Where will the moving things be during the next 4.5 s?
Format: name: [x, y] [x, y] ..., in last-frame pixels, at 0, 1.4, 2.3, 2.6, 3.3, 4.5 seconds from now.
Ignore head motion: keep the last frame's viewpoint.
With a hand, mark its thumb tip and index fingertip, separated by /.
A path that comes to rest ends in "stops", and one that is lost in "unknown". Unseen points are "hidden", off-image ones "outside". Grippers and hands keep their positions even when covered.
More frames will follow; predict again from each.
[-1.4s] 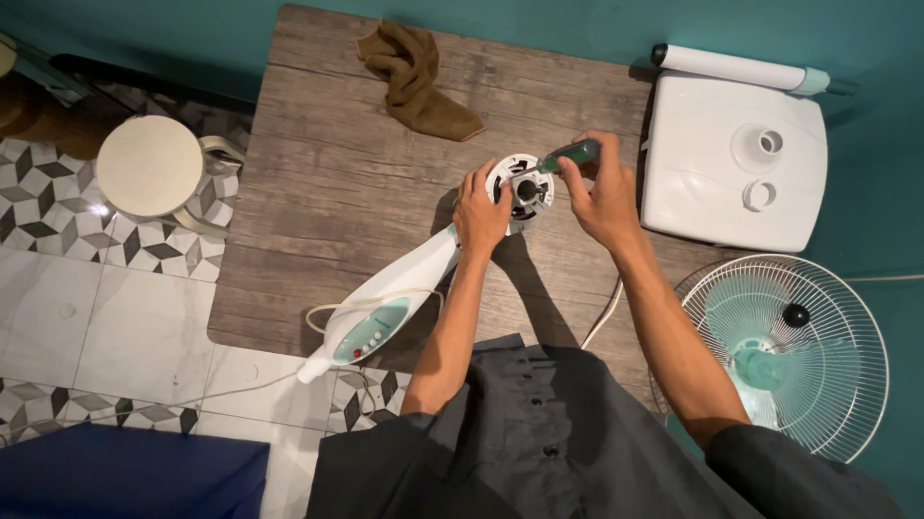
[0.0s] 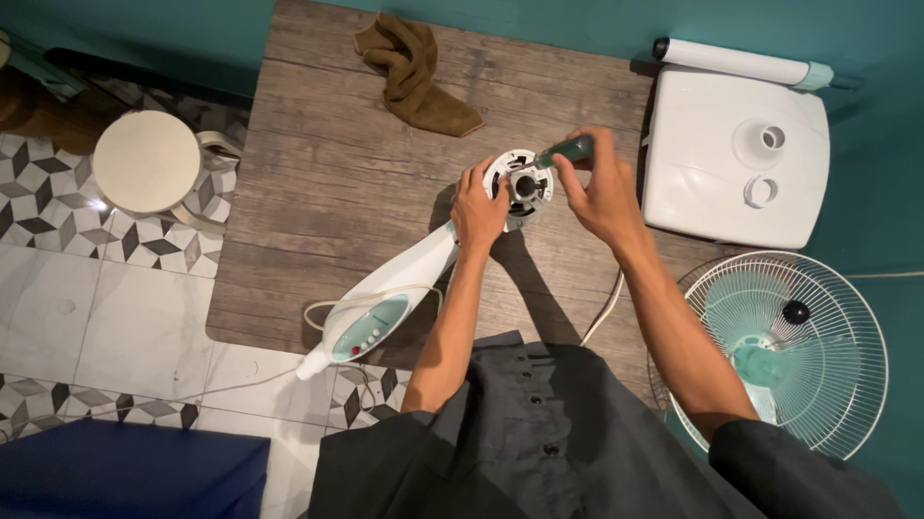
green-handled screwdriver: [554, 156] [528, 163] [527, 152] [531, 153] [541, 162] [547, 169]
left hand: [504, 178]/[490, 158] [507, 179]/[499, 165] [513, 173]/[504, 167] [516, 173]/[502, 168] [519, 175]/[508, 164] [524, 177]/[512, 172]
right hand: [555, 160]/[573, 137] [527, 179]/[529, 144] [514, 163]/[532, 140] [522, 162]/[546, 130] [540, 168]/[562, 150] [561, 180]/[570, 150]

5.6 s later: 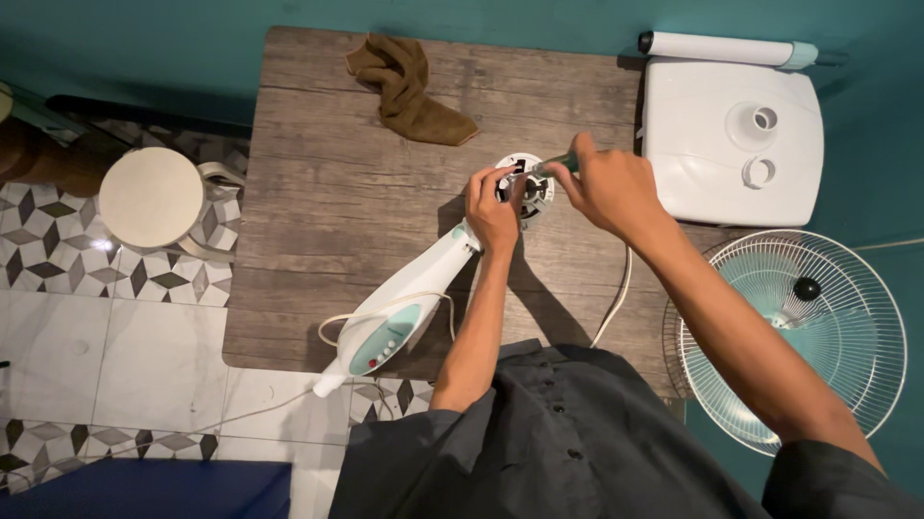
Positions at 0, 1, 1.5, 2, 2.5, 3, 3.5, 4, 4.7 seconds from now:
green-handled screwdriver: [553, 166] [549, 168] [546, 170] [543, 170] [547, 167] [545, 174] [542, 180] stops
right hand: [548, 170]/[581, 160] [559, 179]/[580, 149] [556, 182]/[575, 145] [559, 184]/[566, 146] [555, 177]/[574, 130] [552, 189]/[566, 150] [547, 199]/[562, 161] [550, 194]/[572, 166] [559, 198]/[559, 170]

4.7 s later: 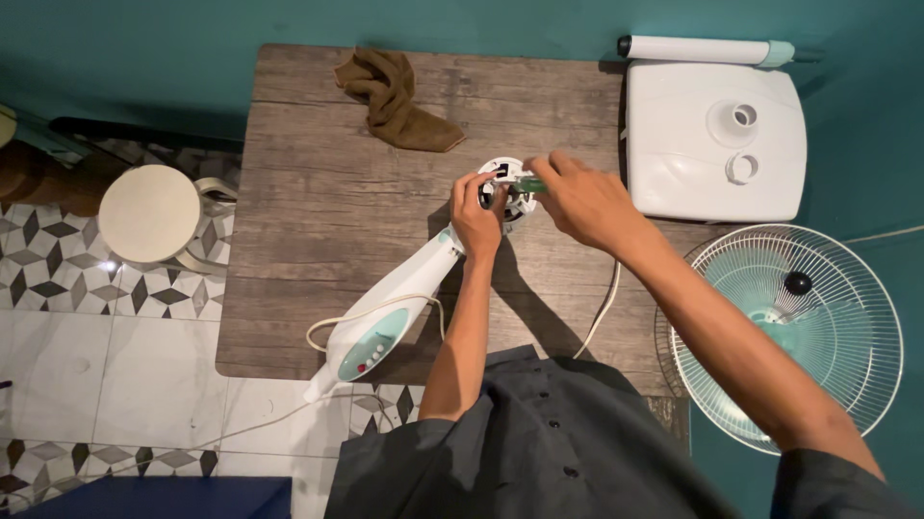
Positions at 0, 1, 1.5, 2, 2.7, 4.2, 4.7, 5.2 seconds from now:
white fan body with motor head: [420, 274] [426, 275] [427, 273] [425, 268] [419, 267] [397, 274] [397, 274] [412, 264]
green-handled screwdriver: [523, 183] [526, 181] [523, 182] [526, 180] [525, 194] [546, 187] [599, 231] [580, 250]
left hand: [503, 189]/[491, 175] [505, 187]/[495, 182] [506, 188]/[492, 177] [506, 184]/[490, 173] [501, 189]/[480, 173] [504, 211]/[484, 189] [494, 203]/[475, 181] [501, 189]/[480, 169]
right hand: [537, 197]/[536, 170] [528, 185]/[550, 173] [539, 189]/[546, 177] [531, 177]/[547, 179] [529, 205]/[550, 190] [541, 201]/[563, 199] [614, 245]/[618, 242] [588, 282]/[602, 255]

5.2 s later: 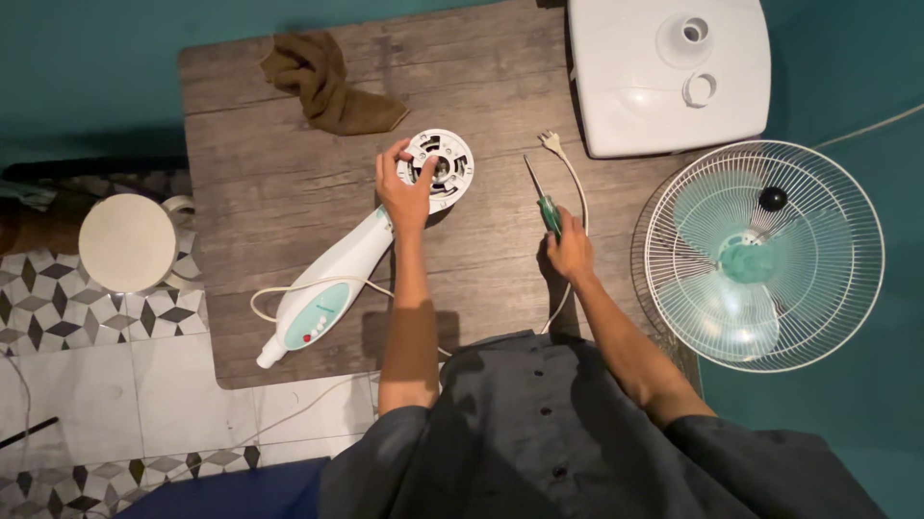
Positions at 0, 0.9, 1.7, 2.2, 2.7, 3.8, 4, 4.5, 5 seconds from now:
white fan body with motor head: [358, 251] [367, 245] [349, 253] [335, 253] [331, 242] [337, 251] [335, 255] [340, 252] [364, 136]
green-handled screwdriver: [544, 203] [534, 188] [535, 204] [535, 214] stops
brown cloth: [326, 88] [326, 88] [326, 88] [326, 88] [319, 92] [478, 45] [520, 33] [522, 220] [500, 201]
left hand: [434, 159]/[408, 143] [439, 157]/[411, 139] [428, 203]/[382, 160] [419, 203]/[364, 152] [414, 196]/[362, 151] [422, 205]/[368, 160] [418, 205]/[363, 161] [425, 207]/[384, 152] [458, 138]/[450, 61]
right hand: [551, 235]/[561, 206] [516, 215]/[532, 171] [439, 202]/[431, 128] [416, 117]/[413, 119] [335, 104]/[305, 83] unknown

